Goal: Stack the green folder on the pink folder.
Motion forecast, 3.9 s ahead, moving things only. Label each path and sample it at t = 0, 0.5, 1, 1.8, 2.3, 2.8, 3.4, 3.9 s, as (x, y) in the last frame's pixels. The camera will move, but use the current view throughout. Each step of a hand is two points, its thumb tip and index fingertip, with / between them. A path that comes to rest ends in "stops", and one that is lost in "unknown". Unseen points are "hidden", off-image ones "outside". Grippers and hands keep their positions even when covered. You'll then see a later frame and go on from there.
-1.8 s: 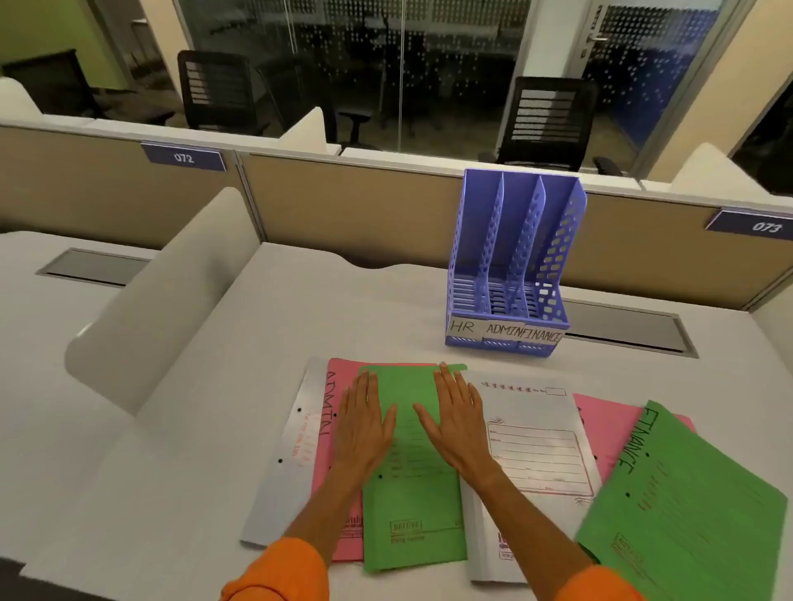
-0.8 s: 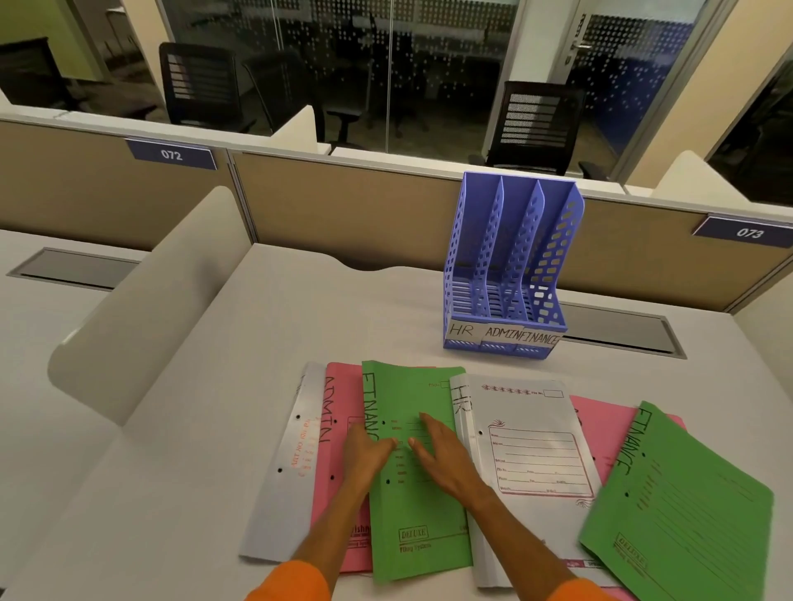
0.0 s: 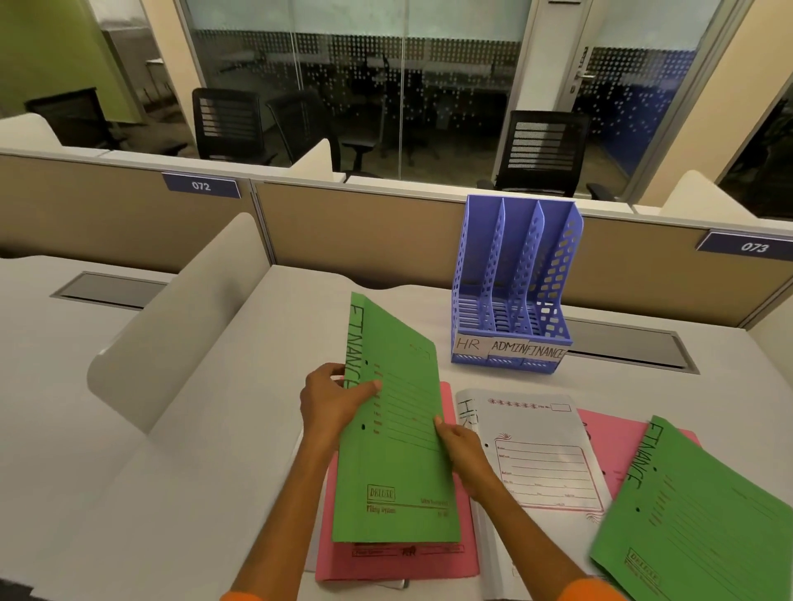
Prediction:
green FINANCE folder: (394, 427) (457, 429) (638, 488) (717, 573) (692, 559) (702, 569) outside outside
green FINANCE folder: (696, 520) (696, 520) (696, 520) (696, 520) (708, 545) (721, 575) outside outside
left hand: (382, 384)/(356, 372) (431, 409)/(421, 391) (611, 442)/(601, 423) (672, 519)/(680, 507) (647, 512)/(645, 492) (681, 542)/(660, 516) outside/(743, 594) outside/(749, 591)
right hand: (434, 421)/(426, 433) (512, 428)/(509, 430) (706, 510)/(705, 521) outside (772, 600)/outside (783, 589)/outside outside outside

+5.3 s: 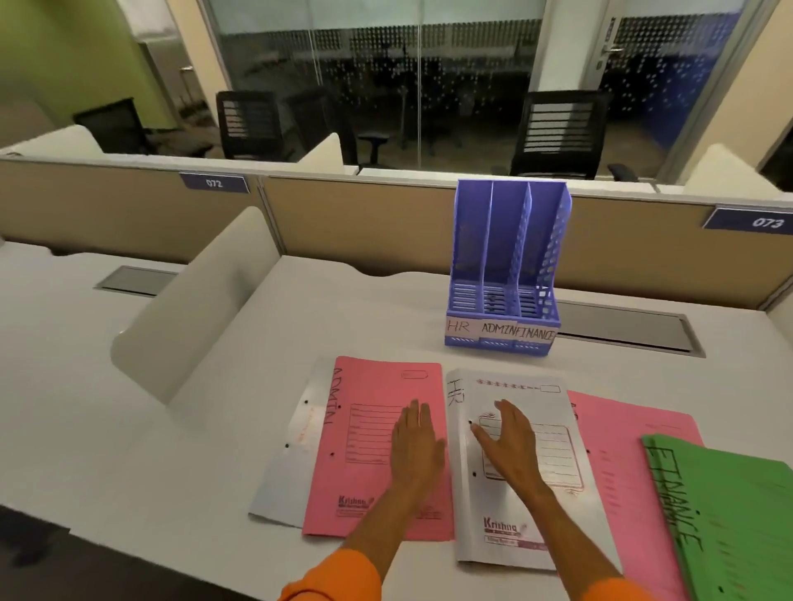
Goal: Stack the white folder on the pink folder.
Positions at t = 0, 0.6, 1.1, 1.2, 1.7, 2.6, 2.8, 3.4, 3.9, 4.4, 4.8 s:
white HR folder with faint orange print: (294, 446) (294, 446) (294, 446) (294, 446) (294, 446) (265, 441) (264, 439) (228, 401) (237, 371) (414, 408) (520, 451)
left hand: (439, 431)/(417, 395) (327, 426)/(318, 398) (322, 441)/(319, 418) (315, 441)/(317, 429) (295, 457)/(303, 419) (279, 433)/(247, 422) (283, 427)/(260, 425) (221, 375)/(198, 366) (234, 341)/(205, 328) (384, 390)/(367, 379) (476, 445)/(468, 422)
right hand: (470, 426)/(494, 404) (392, 430)/(416, 403) (377, 438)/(404, 412) (377, 443)/(405, 418) (370, 446)/(397, 420) (365, 464)/(395, 431) (364, 468)/(396, 431) (366, 470)/(397, 431) (360, 433)/(387, 415) (467, 408)/(467, 409) (567, 449)/(586, 462)

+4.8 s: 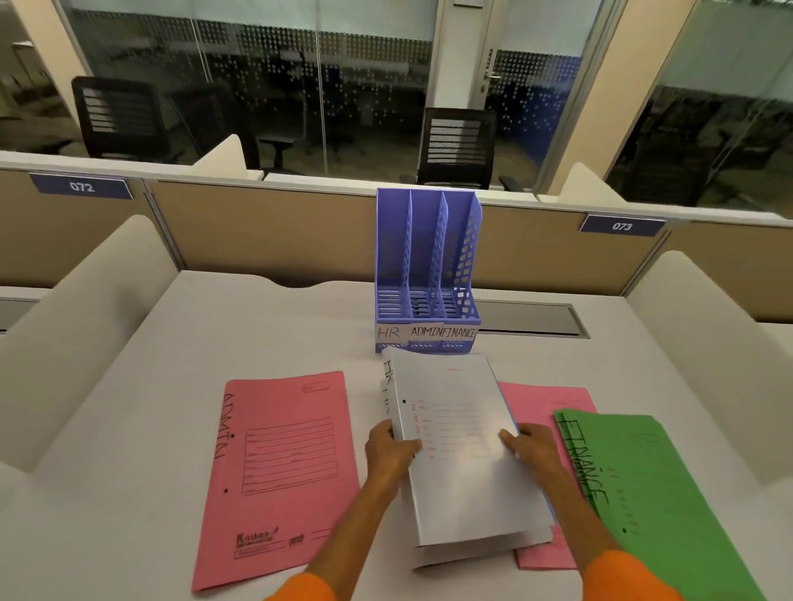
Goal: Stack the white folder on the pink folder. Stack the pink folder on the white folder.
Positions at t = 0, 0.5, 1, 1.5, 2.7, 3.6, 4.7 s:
white HR folder with faint orange print: (461, 446) (478, 451) (481, 450) (454, 445) (371, 452) stops
white HR folder with Krishna logo: (477, 549) (477, 549) (470, 462) (445, 455) (355, 464) stops
pink ADMIN folder with Krishna logo: (283, 473) (283, 473) (283, 473) (283, 473) (283, 473) (260, 471) (209, 376)
left hand: (421, 448)/(412, 427) (434, 461)/(418, 447) (437, 451)/(400, 451) (416, 444)/(379, 435) (341, 447)/(306, 431) (259, 472)/(224, 479) (183, 369)/(148, 343)
right hand: (499, 436)/(515, 444) (508, 447)/(518, 445) (507, 453)/(527, 443) (482, 448)/(503, 437) (419, 468)/(443, 450) (387, 472)/(408, 443) (390, 475)/(408, 446)

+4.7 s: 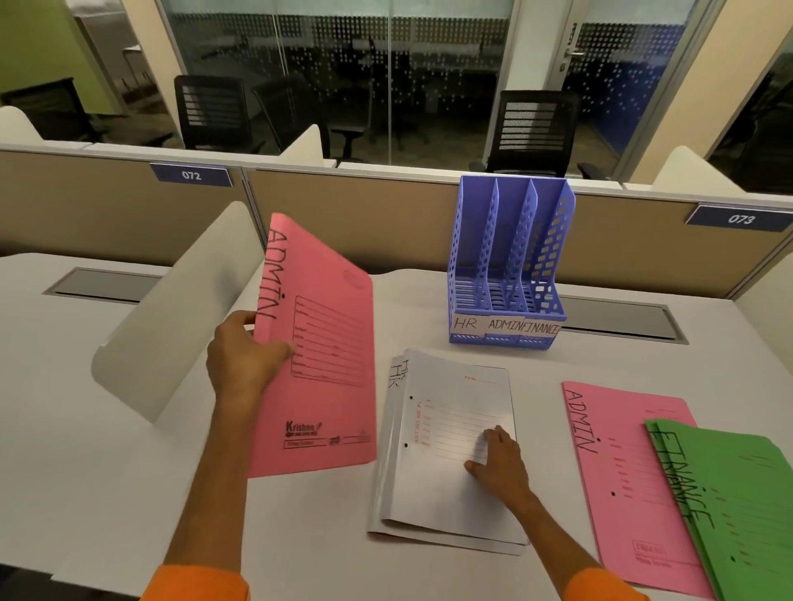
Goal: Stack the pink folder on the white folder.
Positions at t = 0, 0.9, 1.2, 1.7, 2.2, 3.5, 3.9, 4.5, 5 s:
pink ADMIN folder with Krishna logo: (316, 353) (526, 449) (528, 461) (501, 463) (508, 462) (540, 470) (542, 467) (539, 471) (527, 457)
light pink ADMIN folder: (632, 483) (632, 483) (632, 483) (632, 483) (635, 482) (635, 473) (632, 473) (636, 478) (624, 466)
left hand: (293, 345)/(263, 318) (502, 436)/(483, 413) (501, 451)/(476, 423) (478, 452)/(456, 426) (483, 450)/(460, 423) (545, 469)/(525, 440) (543, 457)/(532, 441) (519, 450)/(509, 428) (493, 473)/(478, 429)
right hand: (465, 465)/(483, 439) (587, 459)/(588, 453) (589, 467)/(590, 468) (589, 489)/(618, 472) (592, 492)/(578, 450) (557, 528)/(560, 504) (540, 526)/(543, 502) (528, 506)/(533, 480) (505, 438)/(515, 421)

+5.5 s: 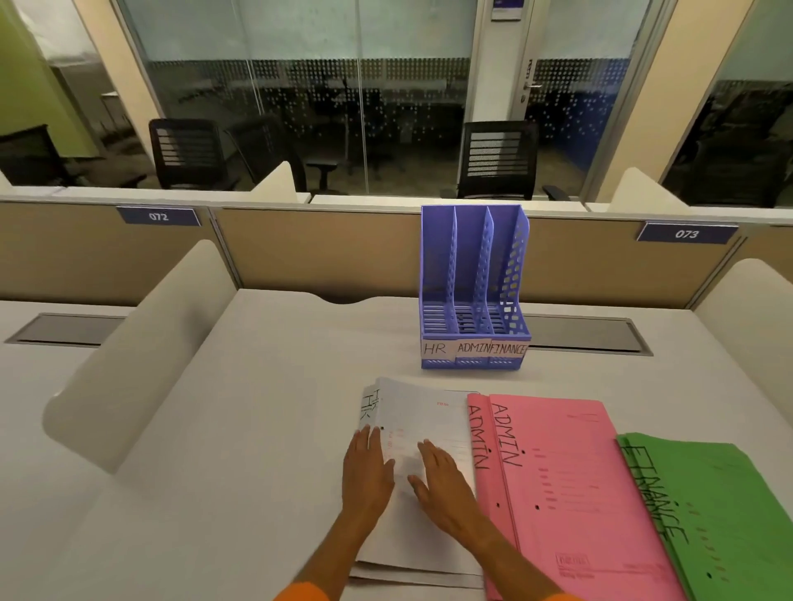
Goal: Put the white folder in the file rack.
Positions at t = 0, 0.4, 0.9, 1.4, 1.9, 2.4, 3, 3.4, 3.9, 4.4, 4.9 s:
white HR folder with faint orange print: (419, 477) (421, 473) (426, 459) (445, 392) (459, 367) (436, 269) (449, 184) (448, 188) (446, 222) (442, 242) (432, 252)
left hand: (393, 456)/(375, 426) (386, 456)/(370, 452) (401, 432)/(385, 423) (421, 358)/(400, 349) (418, 361)/(397, 347) (401, 283)/(381, 274) (434, 223)/(411, 211) (435, 241)/(415, 228) (438, 273)/(417, 261) (441, 294)/(421, 287) (443, 320)/(410, 310)
right hand: (410, 473)/(422, 442) (412, 480)/(421, 449) (431, 458)/(431, 433) (480, 383)/(475, 387) (498, 360)/(489, 356) (482, 318)/(488, 302) (472, 349)/(482, 316) (462, 385)/(473, 341) (461, 377)/(473, 335) (461, 377)/(474, 334) (452, 375)/(471, 334)

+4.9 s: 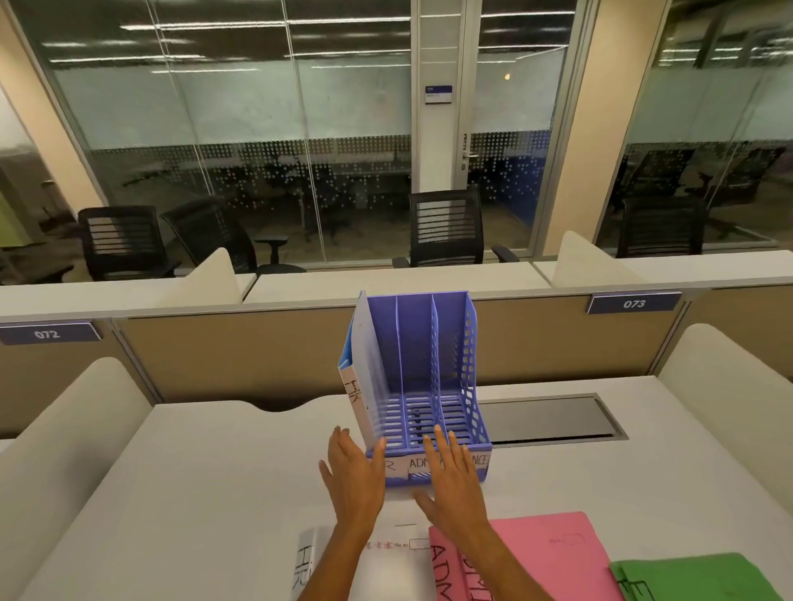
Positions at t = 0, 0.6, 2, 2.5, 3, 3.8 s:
white HR folder with Krishna logo: (372, 564) (372, 564) (365, 572) (406, 536) (384, 462) (362, 313)
left hand: (386, 443)/(348, 430) (367, 546)/(338, 514) outside/(283, 587) (385, 593)/(353, 582) (368, 501)/(339, 484) (382, 362)/(365, 348)
right hand: (404, 515)/(423, 453) (391, 567)/(415, 508) (403, 599)/(416, 591) (462, 535)/(451, 538) (434, 444)/(425, 437) (427, 527)/(438, 461)

